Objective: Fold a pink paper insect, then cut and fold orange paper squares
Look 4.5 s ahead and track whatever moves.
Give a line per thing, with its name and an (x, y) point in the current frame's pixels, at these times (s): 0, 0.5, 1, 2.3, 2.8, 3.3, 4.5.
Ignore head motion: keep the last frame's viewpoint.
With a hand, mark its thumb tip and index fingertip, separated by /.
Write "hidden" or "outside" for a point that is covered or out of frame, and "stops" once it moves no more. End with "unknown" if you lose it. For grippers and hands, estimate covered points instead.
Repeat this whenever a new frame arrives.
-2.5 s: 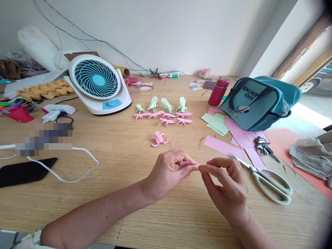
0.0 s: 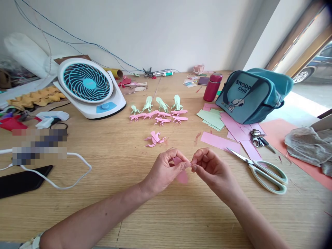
pink paper insect body piece: (181, 173) (183, 173) (184, 174) (185, 168) (188, 166) (188, 167) (184, 164)
left hand: (193, 164)/(187, 166) (193, 167)/(193, 167) (191, 168)/(194, 168) (193, 166)/(192, 171) (192, 166)/(192, 168) (190, 165)/(190, 168) (187, 163)/(184, 167)
right hand: (192, 165)/(196, 160) (193, 164)/(193, 155) (194, 164)/(197, 157) (195, 163)/(196, 156) (191, 164)/(193, 170) (189, 168)/(194, 172) (194, 162)/(193, 164)

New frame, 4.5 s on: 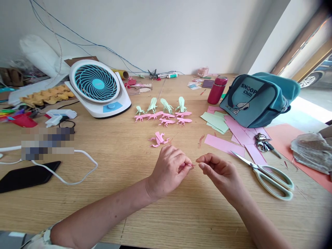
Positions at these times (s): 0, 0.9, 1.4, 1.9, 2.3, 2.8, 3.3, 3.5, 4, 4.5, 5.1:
pink paper insect body piece: (189, 165) (188, 165) (190, 172) (194, 162) (194, 160) (193, 161) (193, 161) (192, 161) (194, 160) (194, 162) (195, 164)
left hand: (192, 164)/(189, 168) (190, 163)/(189, 169) (193, 160)/(189, 167) (186, 148)/(182, 144) (195, 159)/(192, 162) (195, 160)/(189, 163) (198, 164)/(190, 164) (196, 163)/(189, 164) (198, 164)/(189, 165) (200, 166)/(194, 166) (192, 160)/(192, 160)
right hand: (199, 163)/(197, 166) (202, 163)/(198, 165) (186, 174)/(184, 178) (195, 161)/(193, 168) (197, 160)/(194, 160) (196, 161)/(195, 162) (196, 163)/(194, 165) (195, 163)/(194, 163) (196, 162)/(198, 165) (193, 165)/(195, 167) (196, 162)/(203, 167)

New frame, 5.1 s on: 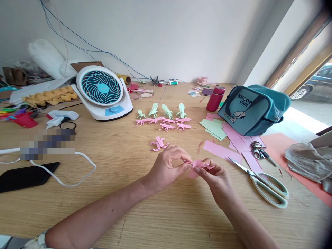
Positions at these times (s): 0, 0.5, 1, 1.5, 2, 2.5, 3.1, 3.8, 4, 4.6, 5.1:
pink paper insect body piece: (195, 169) (194, 171) (193, 169) (193, 169) (195, 167) (199, 163) (197, 167) (196, 167) (196, 167) (196, 168) (197, 165)
left hand: (192, 165)/(192, 165) (193, 164)/(191, 169) (189, 161)/(186, 168) (190, 162)/(186, 169) (190, 161)/(187, 166) (194, 159)/(195, 164) (190, 157)/(186, 163) (190, 159)/(188, 166) (189, 159)/(185, 167) (191, 163)/(189, 165) (173, 143)/(174, 147)
right hand: (195, 167)/(202, 172) (193, 167)/(198, 169) (194, 167)/(195, 166) (194, 165)/(194, 165) (197, 163)/(197, 163) (194, 164)/(196, 158) (192, 168)/(194, 165) (191, 169)/(192, 164) (190, 170)/(191, 164) (190, 169)/(190, 165) (193, 167)/(194, 164)

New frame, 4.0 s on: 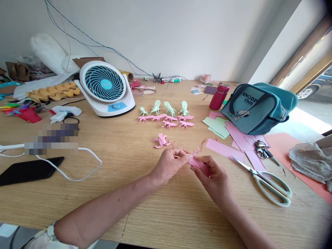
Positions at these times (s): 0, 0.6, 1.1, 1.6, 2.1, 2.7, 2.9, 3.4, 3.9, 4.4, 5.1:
pink paper insect piece with bent legs: (162, 140) (162, 140) (162, 140) (162, 143) (184, 154) (184, 154) (185, 155) (187, 157) (189, 159) stops
left hand: (192, 156)/(189, 164) (194, 160)/(193, 163) (176, 140)/(177, 144) (163, 144)/(165, 144) (184, 156)/(188, 153) (186, 155)/(189, 151) (186, 155)/(189, 151) (187, 156)/(190, 152) (188, 156)/(191, 157) (189, 160)/(194, 158) (190, 160)/(196, 157)
right hand: (193, 167)/(194, 161) (193, 166)/(193, 163) (197, 165)/(197, 161) (195, 164)/(196, 161) (196, 164)/(196, 161) (196, 165)/(196, 162) (197, 164)/(196, 163) (197, 164)/(195, 162) (196, 165)/(194, 160) (195, 165)/(196, 162) (200, 161)/(198, 157)

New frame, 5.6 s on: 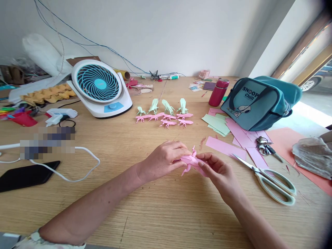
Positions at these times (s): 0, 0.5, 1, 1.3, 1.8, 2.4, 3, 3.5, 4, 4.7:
pink paper insect piece with bent legs: (187, 161) (185, 162) (186, 163) (186, 163) (184, 161) (183, 164) (184, 166) (186, 161) (178, 152) (177, 155)
left hand: (189, 163)/(194, 158) (188, 164)/(191, 160) (187, 166)/(187, 159) (186, 165)/(189, 158) (186, 165)/(186, 157) (185, 168)/(187, 161) (186, 169)/(187, 162) (183, 164)/(188, 157) (178, 155)/(181, 150) (193, 162)/(191, 162)
right hand: (199, 160)/(196, 158) (194, 161)/(194, 162) (194, 161)/(194, 162) (194, 160)/(194, 162) (193, 169)/(190, 162) (191, 169)/(190, 165) (190, 168)/(190, 168) (194, 168)/(193, 165) (201, 163)/(200, 161) (198, 169)/(193, 162)

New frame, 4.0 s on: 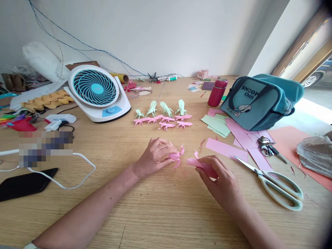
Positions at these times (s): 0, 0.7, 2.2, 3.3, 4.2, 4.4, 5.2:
pink paper insect body piece: (201, 165) (197, 170) (199, 171) (194, 172) (199, 167) stops
left hand: (176, 159)/(180, 154) (191, 167)/(190, 167) (190, 165)/(187, 166) (185, 164)/(187, 150) (180, 154)/(179, 138) (174, 154)/(176, 147) (179, 161)/(185, 155)
right hand: (200, 167)/(199, 165) (197, 174)/(191, 167) (194, 170)/(191, 167) (191, 174)/(186, 165) (192, 169)/(190, 163) stops

